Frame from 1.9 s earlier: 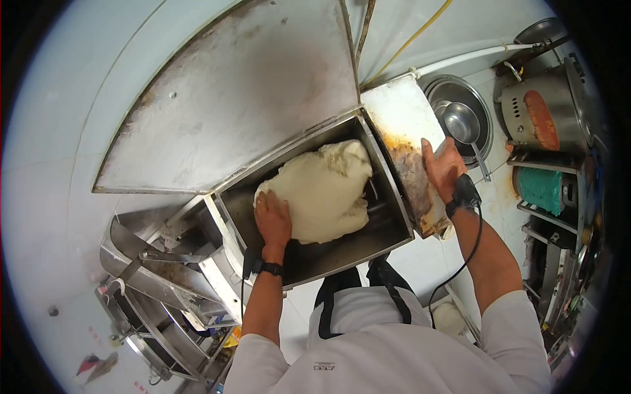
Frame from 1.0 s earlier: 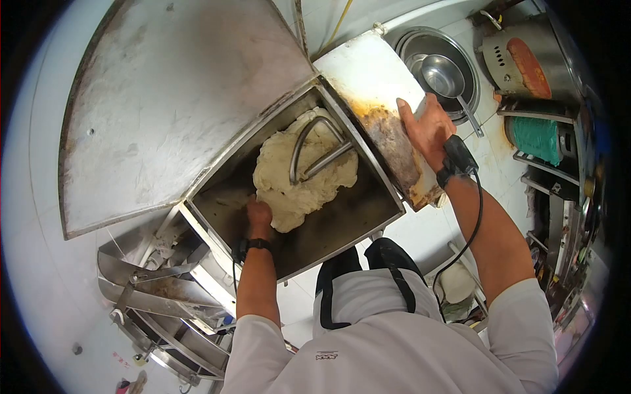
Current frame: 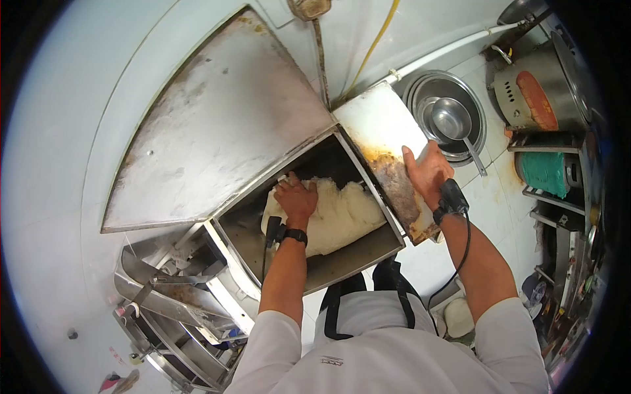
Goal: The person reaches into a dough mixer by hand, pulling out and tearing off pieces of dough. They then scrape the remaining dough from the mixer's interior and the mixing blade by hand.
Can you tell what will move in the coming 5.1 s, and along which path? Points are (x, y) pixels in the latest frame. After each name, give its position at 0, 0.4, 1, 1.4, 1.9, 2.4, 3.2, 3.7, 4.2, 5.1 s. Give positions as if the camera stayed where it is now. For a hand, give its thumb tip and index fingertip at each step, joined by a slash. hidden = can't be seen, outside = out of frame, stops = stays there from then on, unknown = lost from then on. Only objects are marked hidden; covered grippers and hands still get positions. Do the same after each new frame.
large lump of pale dough: (325, 215) (315, 205) (311, 201) (324, 211) (319, 221) (311, 208) (307, 202) (313, 202) (317, 218) (319, 207)
left hand: (313, 184)/(291, 176) (299, 201)/(286, 187) (309, 220)/(282, 213) (346, 196)/(318, 190) (346, 227)/(325, 216) (286, 202)/(263, 190) (357, 195)/(347, 175) (324, 222)/(325, 208) (300, 236)/(285, 222) (306, 199)/(289, 186)

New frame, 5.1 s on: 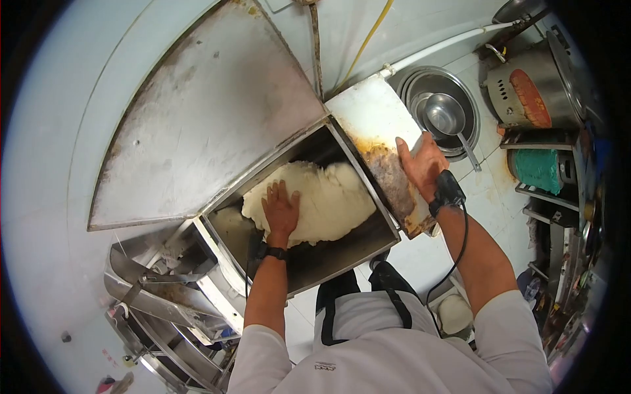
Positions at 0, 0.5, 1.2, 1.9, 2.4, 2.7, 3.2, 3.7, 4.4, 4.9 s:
large lump of pale dough: (311, 202) (301, 199) (306, 204) (322, 208) (304, 204) (305, 204) (305, 196) (312, 207) (308, 207) (311, 193)
left hand: (297, 194)/(281, 181) (269, 217)/(259, 214) (275, 206)/(259, 200) (315, 177)/(313, 188) (265, 189)/(260, 186) (279, 188)/(256, 184) (356, 199)/(345, 182) (328, 205)/(323, 190) (282, 202)/(267, 194) (294, 191)/(272, 179)

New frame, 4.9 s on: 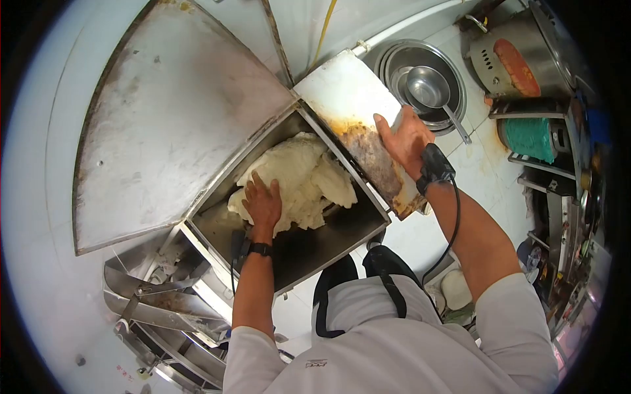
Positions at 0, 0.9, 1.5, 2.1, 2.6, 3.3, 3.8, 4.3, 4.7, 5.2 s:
large lump of pale dough: (294, 182) (298, 191) (297, 205) (286, 199) (281, 193) (291, 191) (298, 194) (299, 201) (296, 205) (293, 201)
left hand: (275, 183)/(252, 173) (298, 178)/(277, 165) (348, 180)/(324, 166) (267, 179)/(260, 167) (268, 177)/(261, 162) (279, 172)/(272, 157) (272, 191)/(266, 179) (336, 175)/(318, 169) (350, 209)/(330, 192) (246, 204)/(251, 193)

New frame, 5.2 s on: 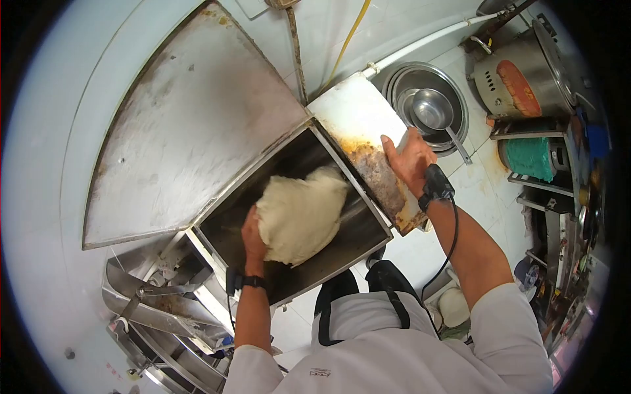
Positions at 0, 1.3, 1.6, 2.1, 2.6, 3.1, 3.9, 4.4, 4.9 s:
large lump of pale dough: (300, 214) (284, 195) (289, 193) (297, 207) (305, 218) (305, 214) (291, 203) (300, 215) (306, 218)
left hand: (255, 214)/(259, 204) (257, 202)/(239, 197) (267, 208)/(251, 199) (276, 223)/(257, 215) (278, 209)/(263, 213) (290, 178)/(276, 172) (265, 230)/(251, 223) (275, 206)/(261, 201) (303, 205)/(295, 208)

